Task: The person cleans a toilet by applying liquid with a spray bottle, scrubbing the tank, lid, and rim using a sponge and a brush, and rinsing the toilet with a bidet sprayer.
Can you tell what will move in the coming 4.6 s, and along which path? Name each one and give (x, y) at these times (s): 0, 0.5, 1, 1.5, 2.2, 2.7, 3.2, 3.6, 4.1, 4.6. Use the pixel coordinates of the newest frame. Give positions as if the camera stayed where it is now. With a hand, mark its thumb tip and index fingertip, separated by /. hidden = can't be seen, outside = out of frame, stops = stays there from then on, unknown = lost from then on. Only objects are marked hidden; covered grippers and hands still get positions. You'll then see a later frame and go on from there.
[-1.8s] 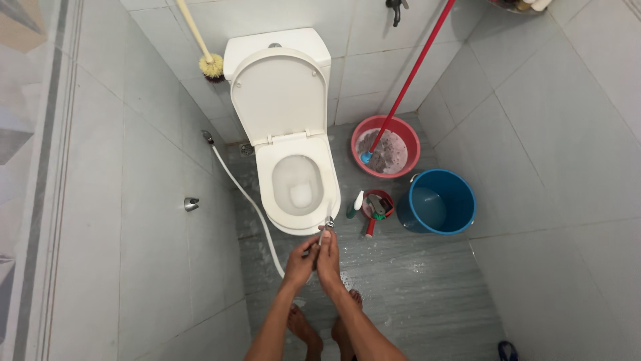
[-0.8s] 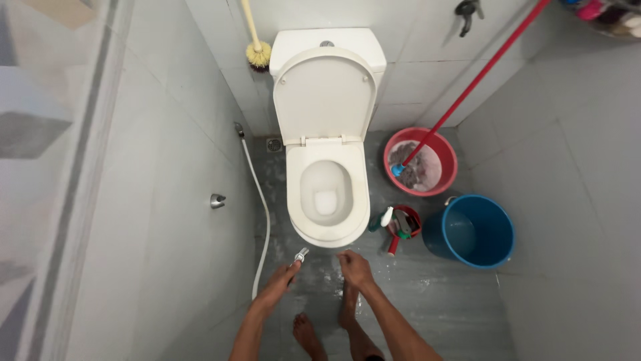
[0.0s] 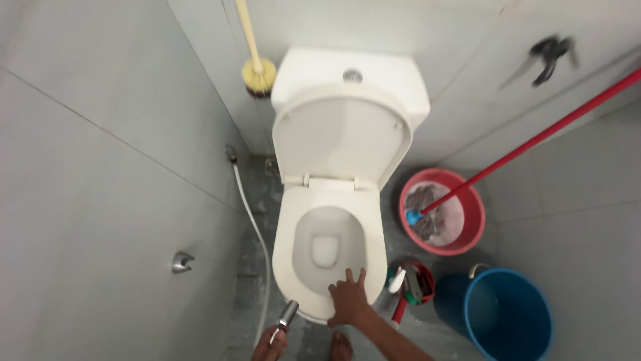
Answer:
chrome bidet sprayer with white hose: (284, 320) (276, 274) (285, 260) (273, 280) (374, 358) (334, 360) (229, 358) outside outside outside
white toilet seat: (329, 249) (334, 146) (342, 144) stops
left hand: (281, 324)/(285, 325) (270, 277)/(284, 276) (292, 270)/(292, 266) (286, 290)/(286, 278) outside/(364, 348) outside/(327, 353) outside/(239, 348) outside/(262, 357) outside outside
right hand: (331, 328)/(335, 292) (354, 131)/(359, 125) (331, 219)/(318, 214) (247, 320)/(261, 292) outside outside outside outside outside outside

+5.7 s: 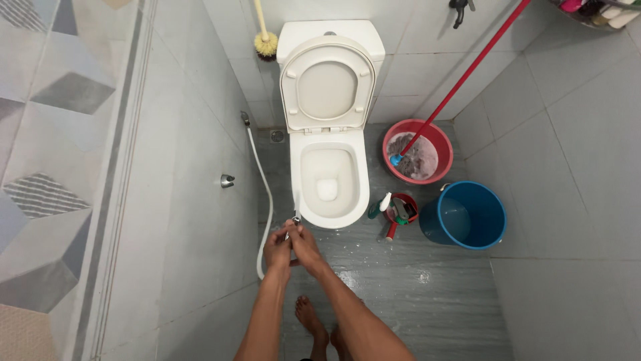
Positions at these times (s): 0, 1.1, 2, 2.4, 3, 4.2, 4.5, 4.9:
chrome bidet sprayer with white hose: (291, 228) (314, 138) (315, 112) (315, 120) (337, 181) (356, 216) (346, 225) (349, 230)
left hand: (293, 231)/(291, 228) (319, 139)/(314, 151) (320, 114)/(323, 128) (321, 122)/(323, 135) (342, 198)/(335, 190) (321, 196)/(338, 198) (333, 183)/(342, 187) (328, 205)/(330, 204)
right hand: (290, 223)/(282, 231) (330, 113)/(336, 120) (331, 58)/(324, 38) (325, 56)/(320, 32) (325, 177)/(333, 188) (347, 204)/(342, 215) (333, 216)/(334, 230) (337, 224)/(334, 233)

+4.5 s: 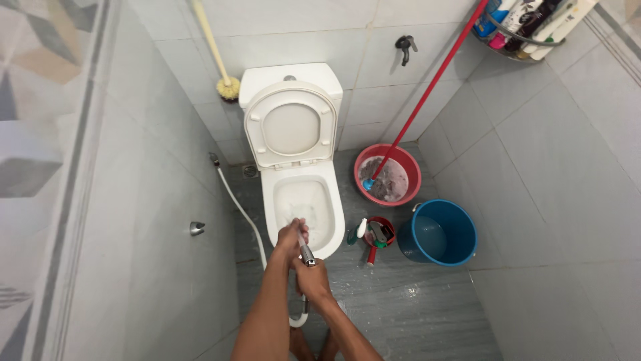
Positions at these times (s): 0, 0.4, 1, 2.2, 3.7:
chrome bidet sprayer with white hose: (307, 267) (313, 269) (313, 243) (221, 200) (190, 201)
left hand: (297, 218)/(307, 221) (293, 240)/(297, 238) (292, 233)/(311, 240) (224, 221)/(213, 211) (276, 235)/(279, 238)
right hand: (295, 257)/(296, 271) (301, 263)/(299, 273) (302, 236)/(296, 245) (230, 192)/(229, 197) (302, 227)/(301, 231)

